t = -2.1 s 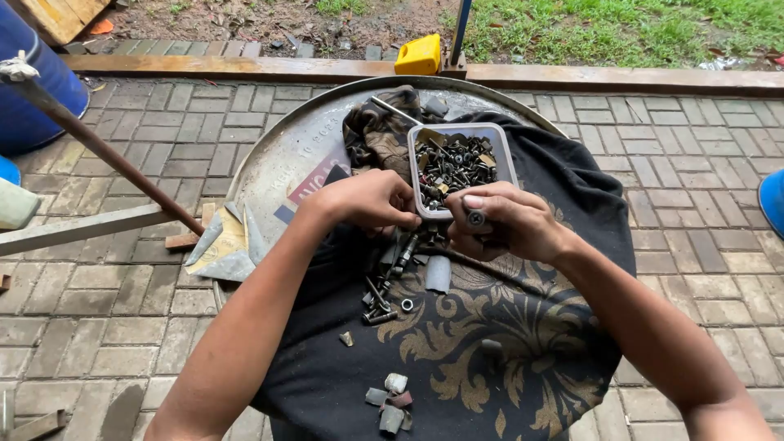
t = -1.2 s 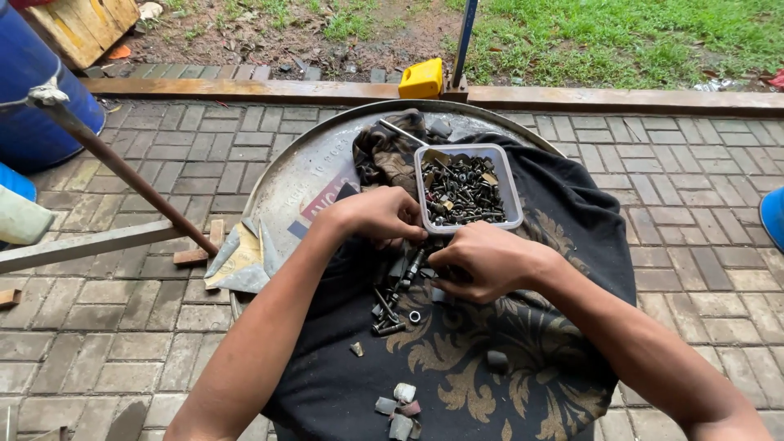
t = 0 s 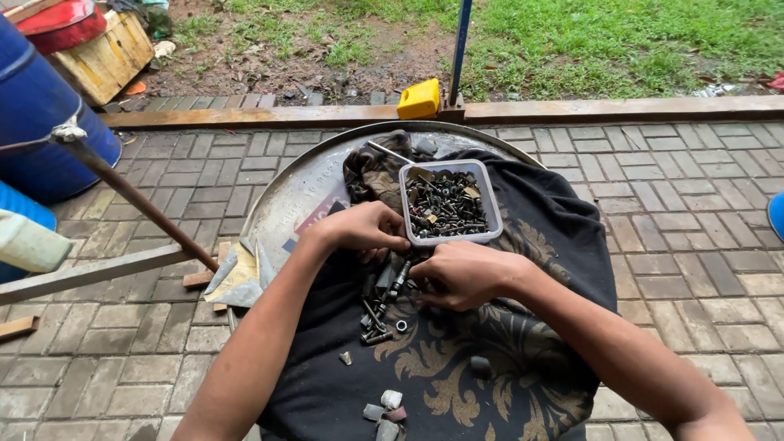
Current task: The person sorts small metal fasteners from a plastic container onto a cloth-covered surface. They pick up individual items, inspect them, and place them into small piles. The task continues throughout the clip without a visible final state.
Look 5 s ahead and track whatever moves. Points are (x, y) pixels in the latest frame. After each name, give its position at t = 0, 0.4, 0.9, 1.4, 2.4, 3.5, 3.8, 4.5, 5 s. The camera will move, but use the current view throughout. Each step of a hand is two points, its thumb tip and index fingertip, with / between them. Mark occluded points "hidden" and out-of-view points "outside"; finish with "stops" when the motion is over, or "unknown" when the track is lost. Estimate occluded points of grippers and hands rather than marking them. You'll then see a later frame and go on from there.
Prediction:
right hand: (420, 301)/(424, 291) (419, 303)/(422, 293) (420, 307)/(423, 295) (422, 305)/(425, 293) (420, 305)/(421, 292) (427, 302)/(432, 290) (431, 300)/(427, 290) (434, 298)/(425, 283) (433, 288)/(429, 272)

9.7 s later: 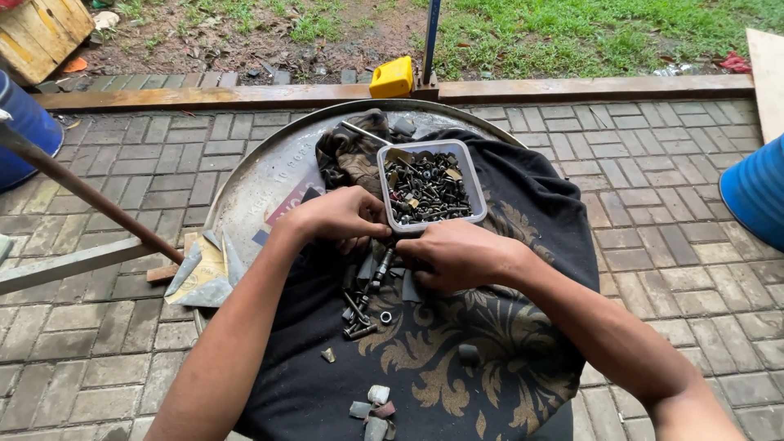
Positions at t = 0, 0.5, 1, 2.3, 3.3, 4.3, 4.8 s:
right hand: (419, 275)/(414, 258) (419, 275)/(414, 259) (417, 274)/(415, 259) (411, 297)/(404, 286) (410, 282)/(405, 269) (420, 273)/(413, 259) (421, 273)/(415, 257)

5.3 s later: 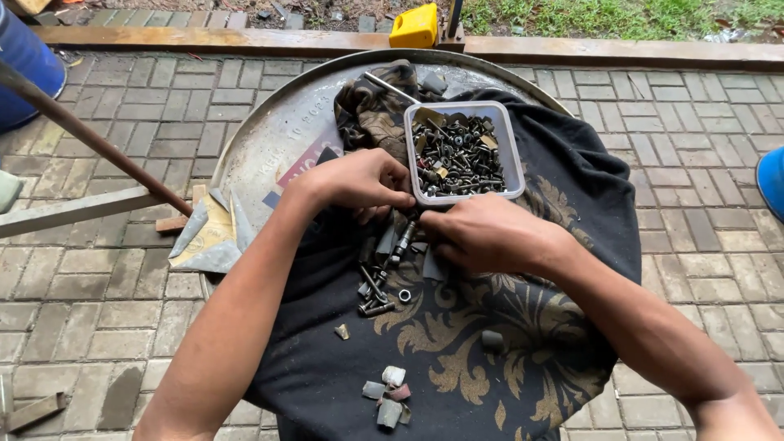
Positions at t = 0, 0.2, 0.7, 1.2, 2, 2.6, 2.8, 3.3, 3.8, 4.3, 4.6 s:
right hand: (445, 246)/(434, 233) (439, 267)/(427, 252) (434, 271)/(421, 254) (440, 265)/(424, 248) (443, 259)/(428, 241) (435, 268)/(423, 252) (439, 265)/(426, 248) (439, 255)/(430, 238) (441, 250)/(431, 231) stops

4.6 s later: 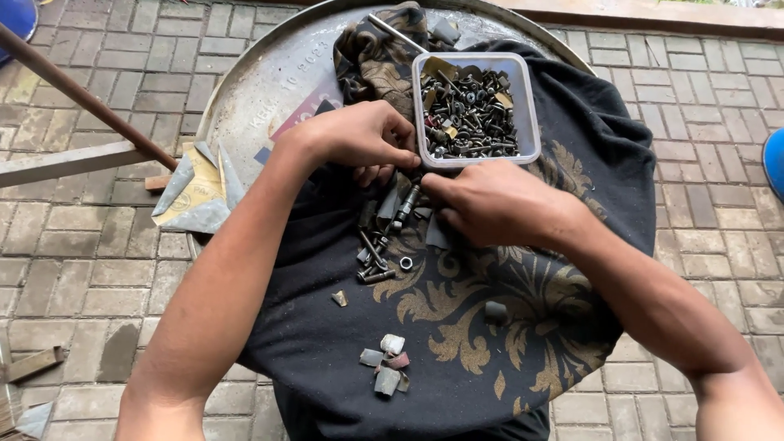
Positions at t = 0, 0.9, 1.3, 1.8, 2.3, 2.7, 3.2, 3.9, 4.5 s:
right hand: (446, 215)/(434, 193) (453, 238)/(443, 221) (446, 223)/(443, 207) (445, 215)/(443, 200) (444, 212)/(442, 197) (434, 238)/(429, 225) (441, 230)/(426, 210) (448, 210)/(441, 193) (446, 215)/(427, 196)

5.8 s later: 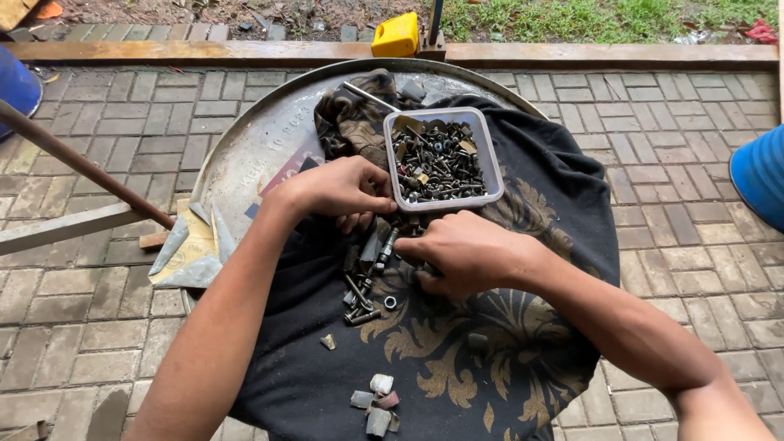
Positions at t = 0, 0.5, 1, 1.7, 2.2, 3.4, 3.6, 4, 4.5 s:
right hand: (423, 277)/(411, 256) (422, 267)/(406, 249) (424, 259)/(417, 238) (428, 254)/(421, 235) (434, 258)/(427, 240) (420, 265)/(410, 251) (421, 287)/(410, 273) (428, 258)/(418, 242) (425, 257)/(419, 241)

